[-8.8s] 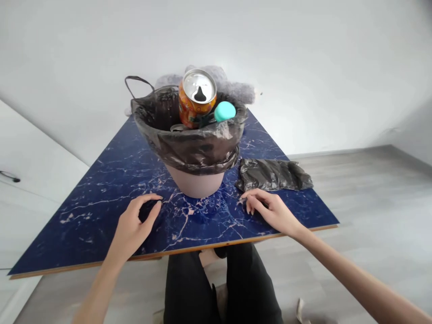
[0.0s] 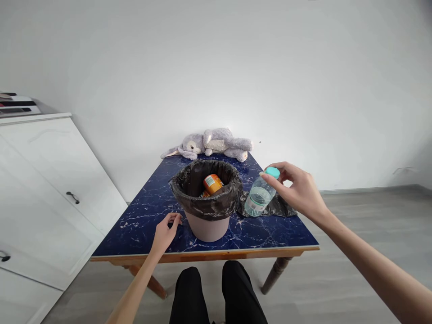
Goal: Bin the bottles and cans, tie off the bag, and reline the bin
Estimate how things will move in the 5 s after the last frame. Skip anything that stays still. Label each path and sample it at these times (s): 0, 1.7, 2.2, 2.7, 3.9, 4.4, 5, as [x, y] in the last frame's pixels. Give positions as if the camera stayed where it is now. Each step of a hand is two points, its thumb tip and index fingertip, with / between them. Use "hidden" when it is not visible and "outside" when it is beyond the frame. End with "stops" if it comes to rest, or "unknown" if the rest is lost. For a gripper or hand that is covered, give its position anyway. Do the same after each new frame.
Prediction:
clear plastic bottle with teal cap: [261, 193] [223, 179] [223, 179] [223, 179] [223, 179] hidden hidden
filled black bin bag: [207, 198] [205, 183] [213, 187] [208, 188] [208, 180] [199, 173] [198, 179]
left hand: [180, 215]/[181, 219] [156, 159]/[159, 183] [143, 185]/[142, 201] [179, 176]/[162, 182] [177, 179]/[178, 172] [155, 149]/[161, 149] [163, 165]/[153, 165]
right hand: [264, 174]/[267, 173] [241, 173]/[249, 177] [284, 161]/[288, 175] [255, 164]/[257, 174] [242, 164]/[242, 165] [241, 127]/[245, 132] [241, 147]/[246, 150]

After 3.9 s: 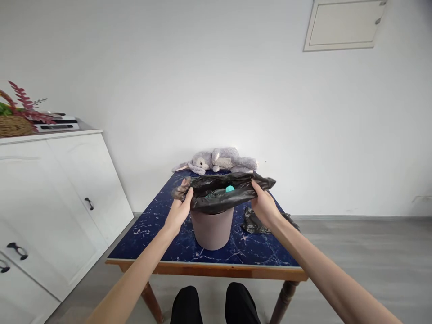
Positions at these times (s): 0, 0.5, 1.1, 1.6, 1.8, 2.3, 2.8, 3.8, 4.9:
filled black bin bag: [219, 193] [213, 186] [214, 190] [215, 184] [215, 181] [216, 192] [214, 203] [214, 189] [210, 194]
left hand: [195, 189]/[195, 184] [181, 165]/[185, 165] [184, 178]/[176, 177] [190, 166]/[185, 178] [179, 160]/[183, 166] [181, 177]/[174, 183] [197, 173]/[184, 177] [207, 169]/[206, 174] [211, 175]/[205, 176]
right hand: [249, 180]/[248, 181] [248, 151]/[251, 155] [248, 167]/[251, 169] [248, 148]/[256, 159] [257, 143]/[260, 153] [265, 156]/[268, 164] [205, 191]/[200, 168] [196, 162]/[207, 166] [209, 181]/[207, 190]

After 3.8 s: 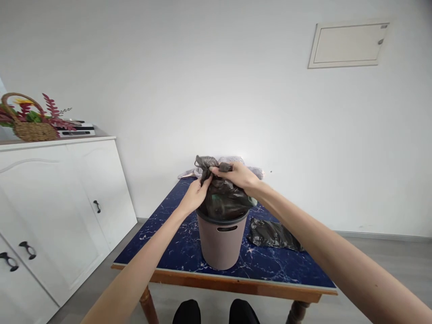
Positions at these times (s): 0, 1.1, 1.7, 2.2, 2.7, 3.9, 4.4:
filled black bin bag: [223, 196] [221, 202] [224, 204] [221, 212] [225, 205] [220, 209] [222, 208]
left hand: [218, 177]/[216, 182] [223, 183]/[216, 184] [218, 172]/[215, 184] [224, 185]/[228, 185] [227, 200]/[221, 182] [222, 174]/[225, 176] [217, 186]/[217, 188]
right hand: [209, 171]/[219, 175] [221, 189]/[219, 197] [224, 175]/[224, 182] [211, 195]/[208, 197] unknown

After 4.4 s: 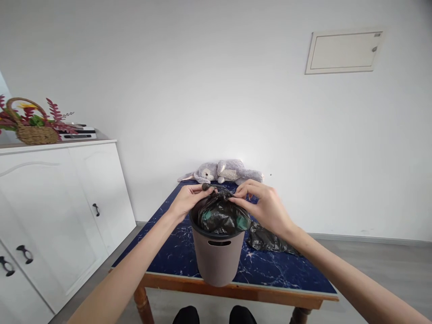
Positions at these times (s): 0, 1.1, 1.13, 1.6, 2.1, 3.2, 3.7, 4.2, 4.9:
filled black bin bag: [220, 212] [216, 216] [216, 216] [218, 207] hidden [261, 203] [266, 203] stops
spare black bin bag: [269, 240] [269, 240] [269, 240] [269, 240] [269, 240] [269, 240] [269, 240] [268, 224] [272, 218]
left hand: [215, 189]/[216, 191] [197, 199]/[200, 197] [196, 199]/[199, 197] [179, 219]/[183, 219] [190, 241]/[192, 241] [196, 241]/[195, 240] [199, 241]/[197, 242] [199, 241]/[197, 246] [200, 241]/[196, 246]
right hand: [231, 197]/[237, 203] [233, 213]/[218, 200] [232, 212]/[218, 202] [225, 188]/[231, 188] unknown

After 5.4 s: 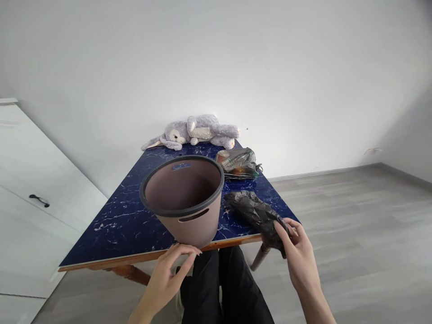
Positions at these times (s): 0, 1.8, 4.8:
spare black bin bag: [258, 217] [212, 290] hidden
left hand: [194, 256]/[200, 255] [157, 260]/[162, 227] [178, 208]/[165, 171]
right hand: [276, 223]/[280, 220] [275, 261]/[261, 260] unknown

